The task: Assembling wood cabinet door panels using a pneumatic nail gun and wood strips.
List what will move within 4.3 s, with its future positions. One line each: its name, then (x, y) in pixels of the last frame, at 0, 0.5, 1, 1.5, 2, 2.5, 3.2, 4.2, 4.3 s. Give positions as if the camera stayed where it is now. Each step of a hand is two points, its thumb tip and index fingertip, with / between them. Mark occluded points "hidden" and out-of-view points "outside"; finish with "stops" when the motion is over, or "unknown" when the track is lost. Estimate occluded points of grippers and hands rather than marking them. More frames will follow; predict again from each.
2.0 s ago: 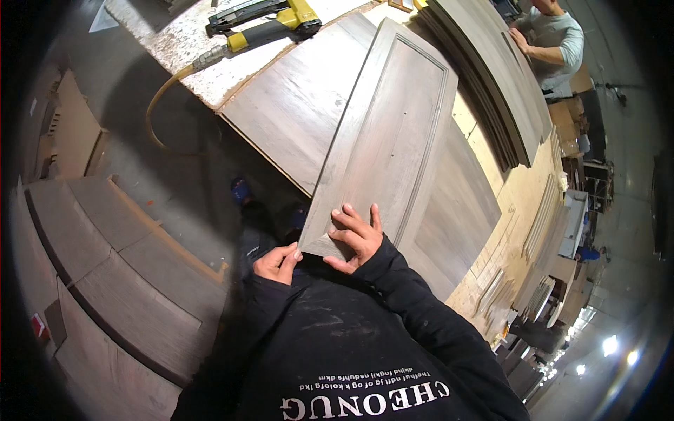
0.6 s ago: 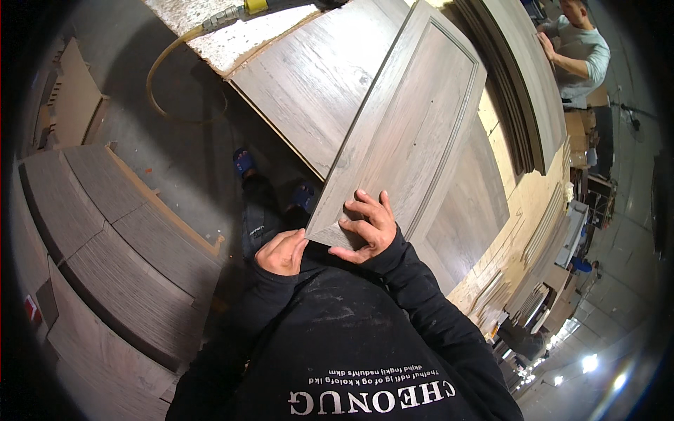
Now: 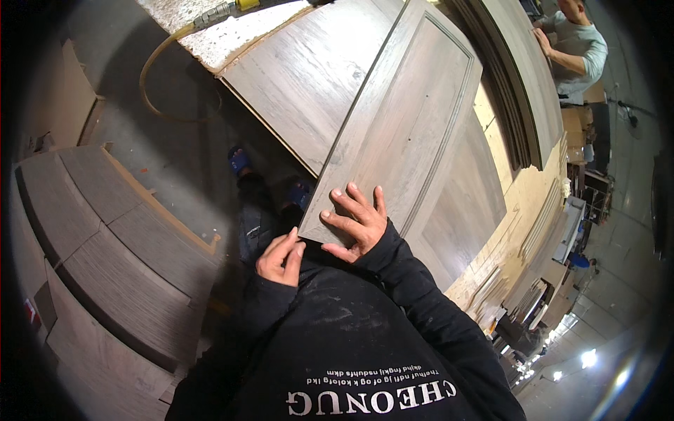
yellow and black pneumatic nail gun: (258, 2) (258, 2) (258, 2) (302, 2) (240, 222) (242, 223) (245, 224) (330, 2) (330, 2)
left hand: (297, 248)/(297, 230) (301, 236)/(295, 226) (277, 140)/(278, 115) (281, 21)/outside (242, 246)/(239, 229) (244, 246)/(247, 229) (246, 245)/(249, 230) (307, 188)/(298, 164) (306, 193)/(296, 172)
right hand: (329, 248)/(326, 215) (331, 248)/(327, 215) (330, 249)/(326, 216) (330, 245)/(326, 214) (335, 253)/(332, 220) (337, 252)/(336, 220) (339, 251)/(337, 221) (392, 219)/(416, 207) (393, 218)/(415, 208)

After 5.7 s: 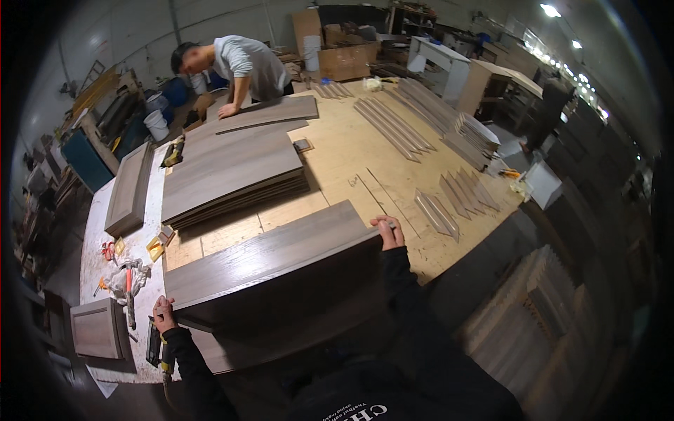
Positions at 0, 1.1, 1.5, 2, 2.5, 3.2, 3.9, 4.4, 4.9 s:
gray wood cabinet door with framed front and two holes: (282, 286) (282, 286) (286, 291) (278, 292) (276, 299) (264, 302) (283, 306) (282, 300) (287, 311)
left hand: (158, 299)/(161, 296) (157, 308)/(153, 306) (161, 314)/(157, 312) (148, 324)/(148, 322) (152, 333)/(152, 331) (179, 343)/(168, 329) (228, 371)/(212, 361) (212, 362)/(199, 352) (203, 372)/(195, 360)
right hand: (383, 222)/(379, 218) (379, 230)/(386, 223) (380, 231)/(386, 222) (373, 224)/(379, 220) (375, 226)/(380, 223) (381, 245)/(371, 232) (383, 303)/(389, 279) (374, 298)/(381, 285) (381, 316)/(388, 303)

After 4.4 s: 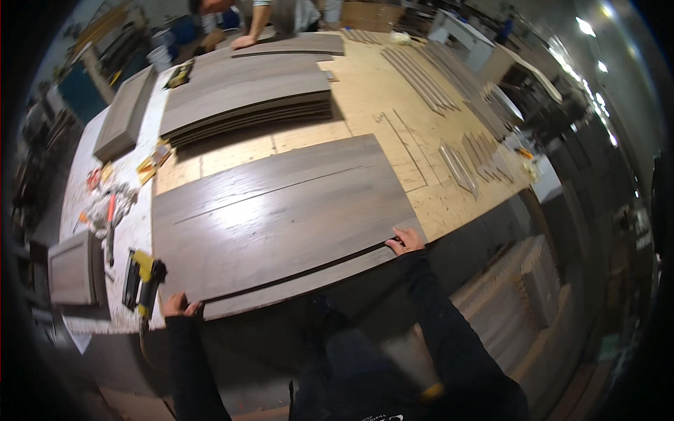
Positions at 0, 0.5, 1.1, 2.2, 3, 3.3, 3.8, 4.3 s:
gray wood cabinet door with framed front and two holes: (286, 234) (290, 247) (288, 247) (291, 249) (291, 249) (291, 247) (290, 249) (289, 253)
left hand: (195, 306)/(182, 293) (184, 317)/(176, 303) (182, 316)/(175, 303) (179, 314)/(171, 298) (179, 314)/(172, 299) (181, 314)/(173, 302) (179, 313)/(172, 304) (204, 315)/(186, 303)
right hand: (387, 243)/(396, 229) (395, 263)/(405, 249) (393, 264)/(403, 252) (401, 270)/(408, 256) (403, 269)/(408, 257) (400, 269)/(407, 256) (399, 267)/(406, 254) (395, 276)/(412, 255)

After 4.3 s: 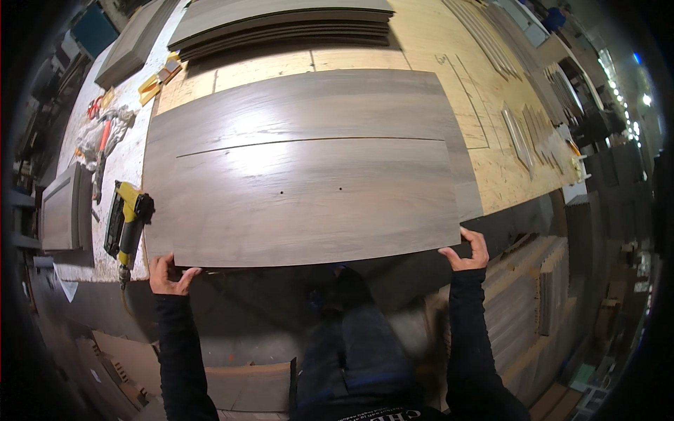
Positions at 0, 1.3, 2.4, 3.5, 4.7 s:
gray wood cabinet door with framed front and two holes: (313, 200) (312, 196) (310, 182) (314, 183) (301, 167)
left hand: (195, 268)/(174, 252) (345, 259)/(329, 223) (341, 244)/(321, 210) (424, 232)/(416, 201) (209, 245)/(192, 240)
right hand: (437, 250)/(461, 228) (325, 133)/(335, 124) (326, 112)/(329, 112) (408, 109)/(416, 111) (443, 200)/(455, 178)

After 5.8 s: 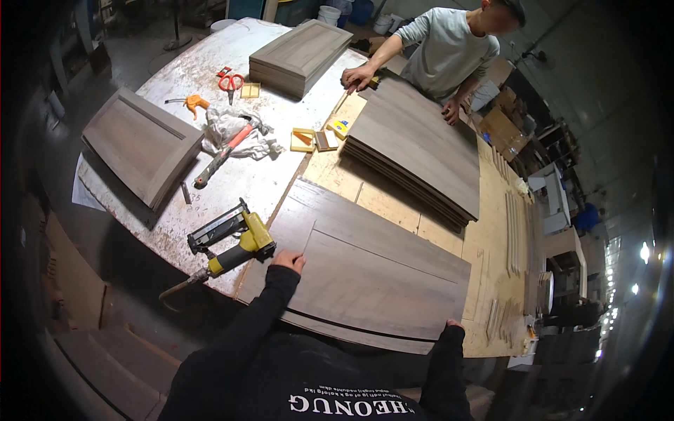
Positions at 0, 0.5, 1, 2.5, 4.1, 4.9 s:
gray wood cabinet door with framed front and two holes: (371, 286) (359, 296) (370, 300) (376, 300) (344, 259) (358, 293)
left hand: (304, 261)/(299, 256) (277, 231)/(274, 232) (287, 236)/(284, 231) (274, 263)/(269, 265) (312, 265)/(310, 257) (298, 309)/(291, 308)
right hand: (450, 318)/(449, 318) (442, 302)/(442, 301) (446, 311)/(446, 310) (459, 318)/(460, 320) (347, 248)/(347, 239) (335, 225)/(338, 224)

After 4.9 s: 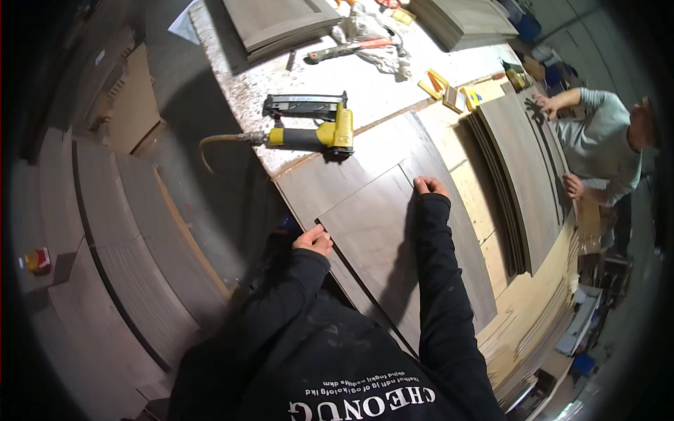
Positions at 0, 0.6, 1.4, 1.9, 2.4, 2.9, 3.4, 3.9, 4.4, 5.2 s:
gray wood cabinet door with framed front and two holes: (392, 258) (392, 256) (417, 256) (419, 258) (408, 275) stops
yellow and black pneumatic nail gun: (314, 124) (314, 124) hidden hidden (320, 118) (316, 133) (291, 210) (290, 216) (290, 198) (317, 169)
left hand: (325, 234)/(318, 229) (323, 233)/(316, 224) (457, 224)/(457, 218) (462, 232)/(460, 228) (333, 149)/(347, 117) (299, 149)/(319, 121) (286, 225)/(296, 208) (285, 229)/(292, 213) (284, 218)/(293, 200) (311, 183)/(323, 167)
right hand: (415, 178)/(417, 179) (416, 182)/(419, 179) (405, 316)/(404, 320) (399, 288)/(399, 311) (422, 336)/(439, 341) (370, 240)/(406, 205) (363, 253)/(395, 204) (369, 244)/(395, 202) (384, 232)/(395, 204) (379, 237)/(403, 208)

